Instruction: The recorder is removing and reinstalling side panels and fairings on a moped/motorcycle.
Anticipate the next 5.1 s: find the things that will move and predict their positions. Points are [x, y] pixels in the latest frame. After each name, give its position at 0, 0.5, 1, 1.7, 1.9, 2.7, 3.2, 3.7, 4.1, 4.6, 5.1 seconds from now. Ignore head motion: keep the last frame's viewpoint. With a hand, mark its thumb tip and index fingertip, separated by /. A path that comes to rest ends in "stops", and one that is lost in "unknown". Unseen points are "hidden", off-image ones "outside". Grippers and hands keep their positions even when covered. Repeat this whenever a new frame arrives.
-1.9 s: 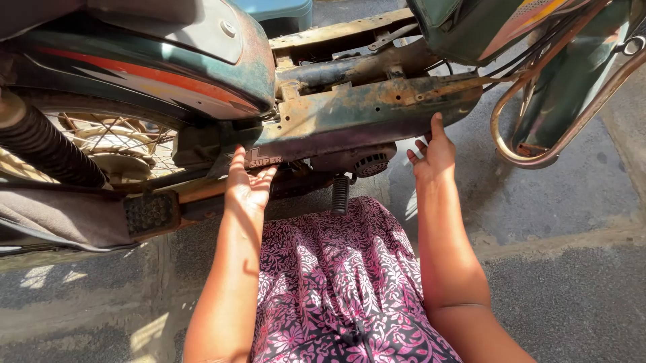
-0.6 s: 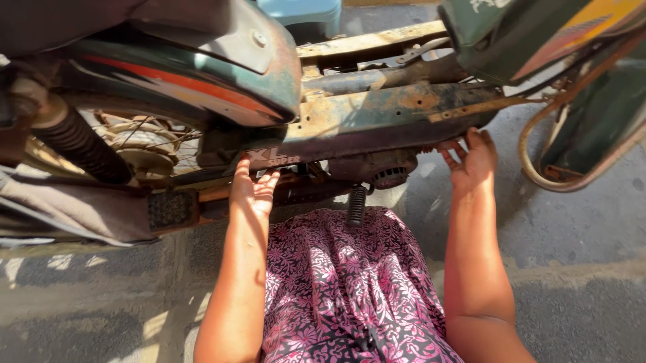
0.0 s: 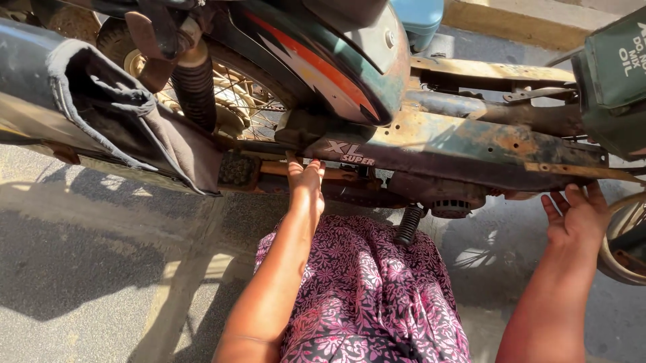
rusty green XL Super side panel: [459, 153] [450, 151] [452, 152] [455, 153] [455, 151] [461, 148] [461, 148] [463, 145] [461, 143] [445, 153] [449, 157]
left hand: [320, 165]/[291, 156] [311, 163]/[300, 168] [323, 163]/[308, 164] [321, 161]/[302, 159] [316, 161]/[303, 165] [322, 164]/[314, 170] [327, 163]/[313, 165] [329, 165]/[316, 163] [324, 163]/[312, 165] [280, 219]/[273, 220] [303, 175]/[299, 174]
right hand: [572, 187]/[589, 174] [562, 188]/[587, 179] [556, 196]/[570, 183] [576, 197]/[595, 186] [576, 197]/[588, 185] [591, 190]/[598, 182] [590, 190]/[595, 183] [596, 188]/[599, 183] [590, 182]/[596, 175] [566, 170]/[583, 162] [574, 173]/[590, 169]

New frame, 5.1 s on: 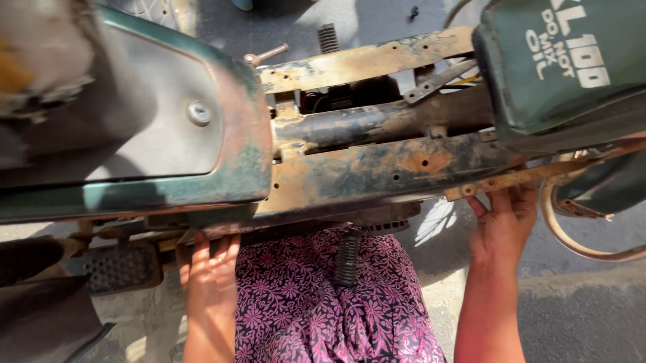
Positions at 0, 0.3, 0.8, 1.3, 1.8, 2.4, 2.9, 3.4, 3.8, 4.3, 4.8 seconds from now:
rusty green XL Super side panel: [358, 185] [360, 181] [363, 178] [367, 173] [364, 170] [364, 178] [366, 180] [363, 179] [356, 177] [360, 178] [365, 177]
left hand: [205, 248]/[201, 248] [208, 240]/[159, 230] [217, 231]/[173, 227] [228, 232]/[177, 221] [223, 236]/[178, 220] [224, 248]/[193, 230] [232, 247]/[194, 233] [227, 242]/[201, 229] [216, 245]/[179, 226] [223, 247]/[212, 256] [216, 249]/[182, 232]
right hand: [497, 178]/[515, 163] [493, 175]/[511, 160] [501, 175]/[527, 156] [522, 168]/[533, 151] [524, 171]/[532, 151] [514, 177]/[529, 161] [516, 174]/[531, 151] [507, 171]/[528, 147] [505, 167]/[525, 156] [499, 176]/[520, 156] [510, 177]/[537, 154]

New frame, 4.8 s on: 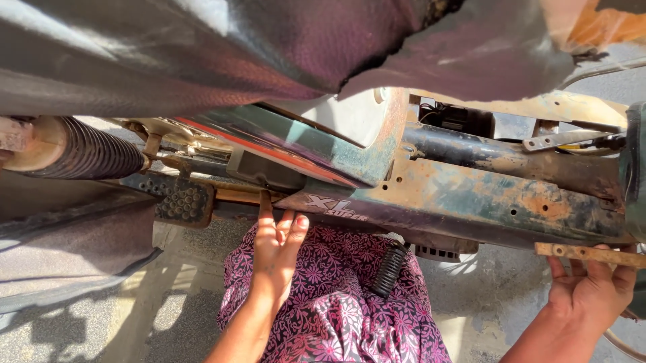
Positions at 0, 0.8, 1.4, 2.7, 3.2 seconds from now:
left hand: [305, 220]/[265, 191] [310, 219]/[260, 191] [304, 210]/[279, 203] [309, 199]/[286, 193] [311, 200]/[288, 195]
right hand: [590, 254]/[628, 242] [594, 251]/[626, 242] [583, 255]/[603, 252] [579, 247]/[599, 236] [582, 244]/[609, 232]

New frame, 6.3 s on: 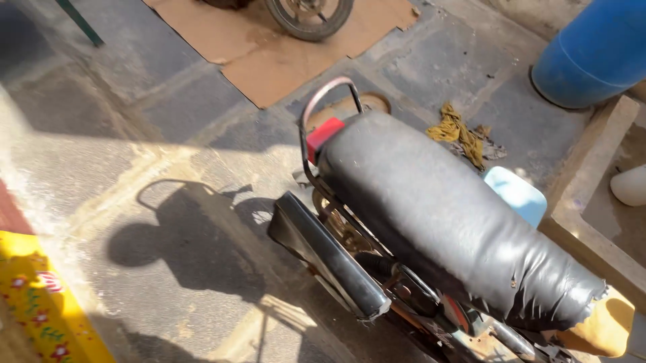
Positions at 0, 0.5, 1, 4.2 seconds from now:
left hand: [305, 342]/[293, 317] [199, 295]/[190, 271] unknown

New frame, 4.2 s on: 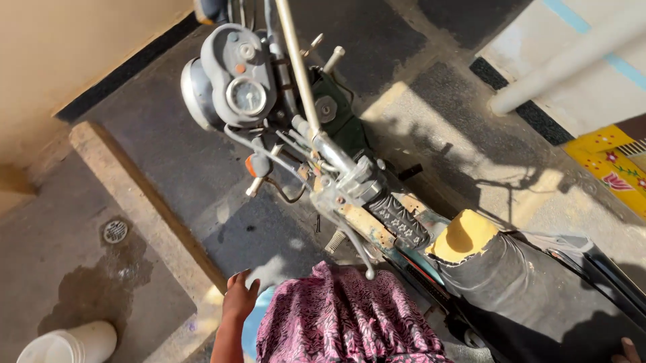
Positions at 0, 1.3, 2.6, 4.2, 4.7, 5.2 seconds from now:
left hand: [258, 282]/[248, 271] [314, 252]/[313, 239] [330, 270]/[338, 268] unknown
right hand: [622, 343]/[621, 334] outside [474, 325]/[483, 321] outside outside outside

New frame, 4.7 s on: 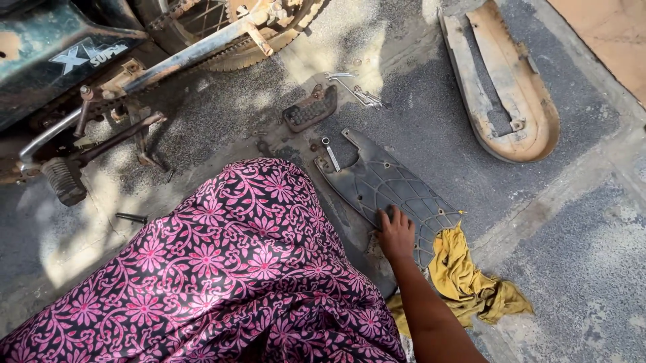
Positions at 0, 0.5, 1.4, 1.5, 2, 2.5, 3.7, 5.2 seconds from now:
black web-patterned footboard panel: [392, 192] [398, 172] [323, 89] [307, 84] [102, 63] outside outside outside
right hand: [377, 234]/[380, 209] [415, 196]/[416, 190] [381, 109]/[384, 104] [371, 108]/[375, 104] [205, 81]/[199, 74] outside outside outside

